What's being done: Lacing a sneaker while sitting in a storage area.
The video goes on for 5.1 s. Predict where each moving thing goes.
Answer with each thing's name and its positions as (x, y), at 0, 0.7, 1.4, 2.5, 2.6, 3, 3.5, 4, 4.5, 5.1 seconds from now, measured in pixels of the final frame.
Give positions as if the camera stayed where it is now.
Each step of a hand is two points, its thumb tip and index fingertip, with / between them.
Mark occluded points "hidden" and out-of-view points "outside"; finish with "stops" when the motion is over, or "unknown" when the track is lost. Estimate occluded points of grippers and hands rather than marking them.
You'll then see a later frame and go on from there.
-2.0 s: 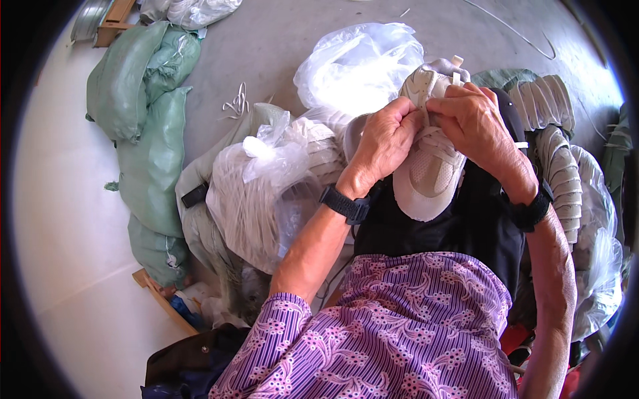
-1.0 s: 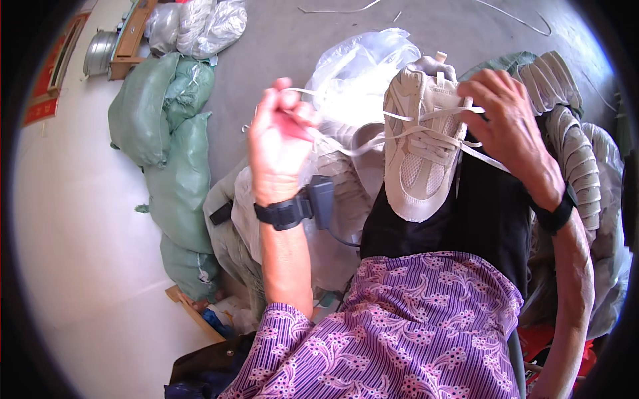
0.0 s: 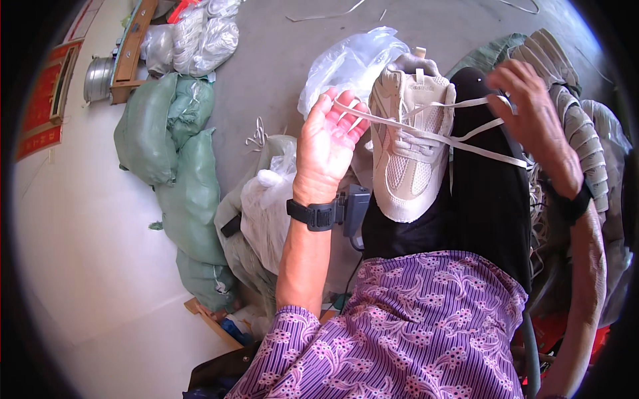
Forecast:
white shoelace: (417, 132) (416, 134) (440, 138) (428, 131) (427, 129) (446, 139) (453, 133) (448, 133) (441, 131) (429, 133)
left hand: (319, 98)/(337, 91) (342, 111)/(354, 106) (435, 125)/(439, 123) (411, 121)/(414, 121) (413, 122)/(417, 121) (434, 136)/(432, 129) (440, 131)/(436, 141) (438, 126)/(437, 134) (436, 128)/(434, 135) (427, 113)/(426, 120)
right hand: (497, 98)/(500, 87) (538, 90)/(540, 89) (467, 134)/(468, 126) (446, 133)/(445, 123) (442, 132)/(441, 122) (463, 47)/(449, 52) (576, 69)/(576, 84) unknown

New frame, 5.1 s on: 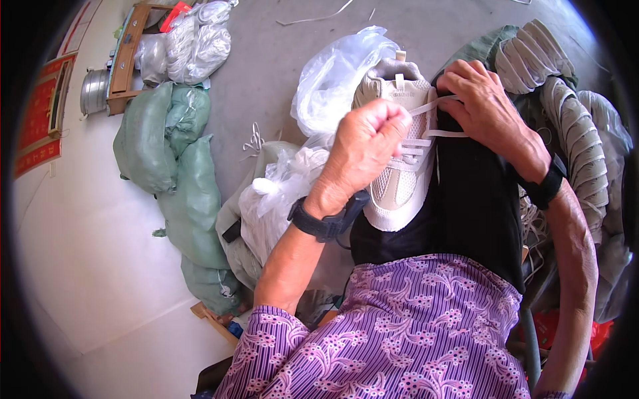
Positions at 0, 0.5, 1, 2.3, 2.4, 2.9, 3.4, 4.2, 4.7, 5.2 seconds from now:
white shoelace: (415, 138) (418, 152) (409, 133) (400, 133) (399, 135) (401, 136) (405, 134) (396, 138) (389, 144) (393, 156)
left hand: (411, 119)/(411, 125) (444, 133)/(444, 127) (388, 100)/(391, 107) (216, 156)/(223, 154) (206, 167)/(212, 164) (185, 201)/(190, 196) (189, 207)/(193, 202) (285, 139)/(305, 139) (381, 160)/(396, 154) (390, 170)/(399, 161)
right hand: (450, 102)/(451, 88) (454, 148)/(465, 141) (473, 138)/(479, 137) unknown

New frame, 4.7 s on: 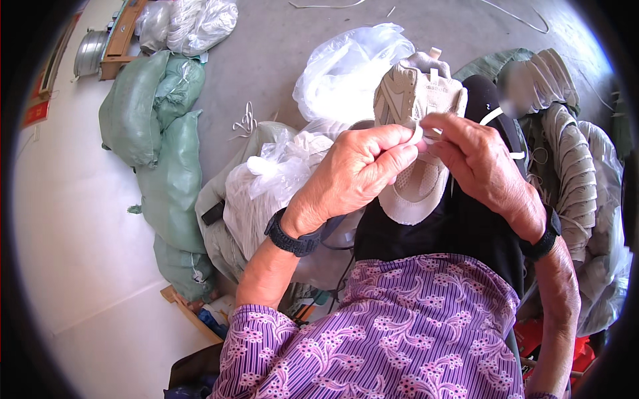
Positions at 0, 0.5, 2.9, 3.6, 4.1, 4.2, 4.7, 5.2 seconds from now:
white shoelace: (420, 135) (421, 148) (422, 130) stops
left hand: (413, 149)/(425, 146) (420, 161)/(427, 153) (394, 113)/(394, 119) (394, 115)/(395, 126) (394, 112)/(393, 126) (395, 112)/(394, 125) (394, 108)/(394, 119) (397, 105)/(394, 112)
right hand: (436, 148)/(425, 117) (435, 150)/(431, 140) (460, 125)/(459, 123) stops

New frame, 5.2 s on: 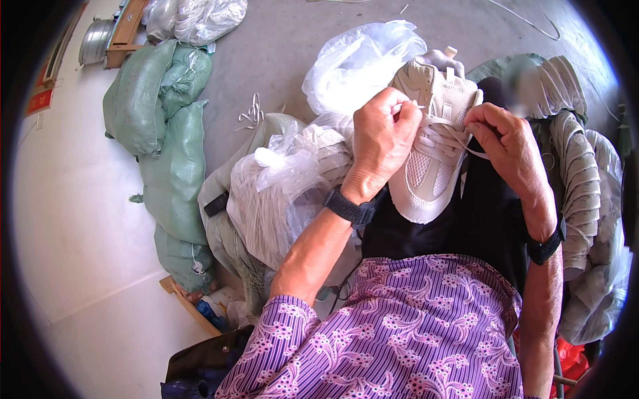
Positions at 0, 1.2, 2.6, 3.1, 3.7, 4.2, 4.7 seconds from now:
left hand: (413, 103)/(409, 109) (413, 103)/(416, 109) (407, 112)/(408, 126) (369, 107)/(383, 110) (371, 98)/(387, 102) (376, 103)/(390, 107) (387, 111)/(400, 113)
right hand: (476, 126)/(473, 123) (437, 103)/(429, 101) (481, 102)/(477, 85) (505, 105)/(508, 104) (516, 116)/(518, 106) (492, 118)/(494, 114) (537, 128)/(537, 126)

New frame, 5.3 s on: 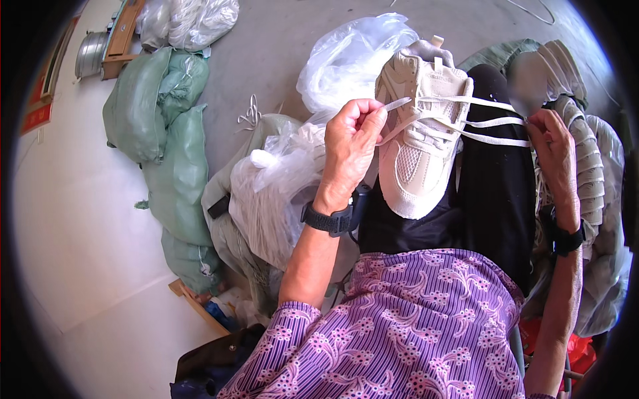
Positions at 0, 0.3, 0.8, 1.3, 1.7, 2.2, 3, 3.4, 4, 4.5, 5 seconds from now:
white shoelace: (429, 119) (429, 118) (429, 115) (429, 114) (429, 114) (430, 114) (430, 115) (431, 116) (428, 117) (429, 116) (449, 119)
left hand: (383, 109)/(385, 108) (375, 111)/(384, 108) (347, 98)/(356, 71) (353, 94)/(356, 68) (353, 96)/(354, 68) (357, 98)/(356, 74) (352, 104)/(357, 76) (365, 113)/(375, 87) (320, 103)/(340, 78) (322, 94)/(344, 71) (379, 97)/(394, 86)
right hand: (531, 125)/(532, 122) (522, 118)/(521, 109) (522, 116)/(523, 113) (522, 116)/(522, 113) (522, 116)/(523, 113) (523, 116)/(523, 113) (522, 116)/(523, 112) (523, 116)/(525, 112) (524, 115)/(525, 112) (496, 100)/(498, 90) (581, 109)/(583, 110)

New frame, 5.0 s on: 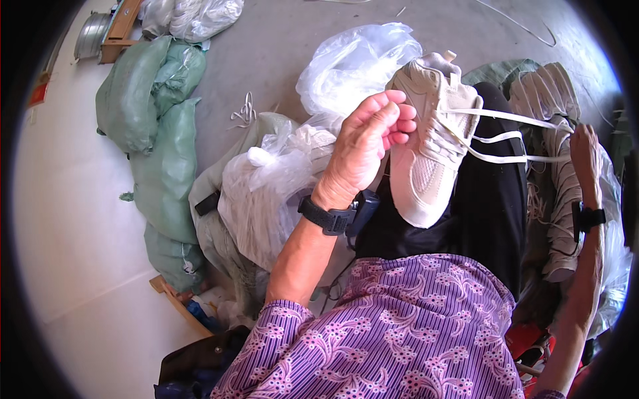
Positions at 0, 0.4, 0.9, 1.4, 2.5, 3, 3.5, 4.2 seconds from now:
white shoelace: (449, 132) (445, 130) (463, 136) (464, 126) (473, 136) (492, 132) (464, 123) (442, 128)
left hand: (391, 106)/(404, 97) (432, 120)/(434, 112) (455, 124)/(452, 119) (458, 128)/(454, 132) (456, 133)/(457, 127) (482, 147)/(472, 150) (470, 111)/(464, 98) (418, 67)/(425, 83)
right hand: (573, 130)/(575, 131) (518, 120)/(520, 116) (478, 141)/(482, 136) (471, 139)/(472, 117) (513, 72)/(499, 76) (596, 101)/(592, 104) unknown

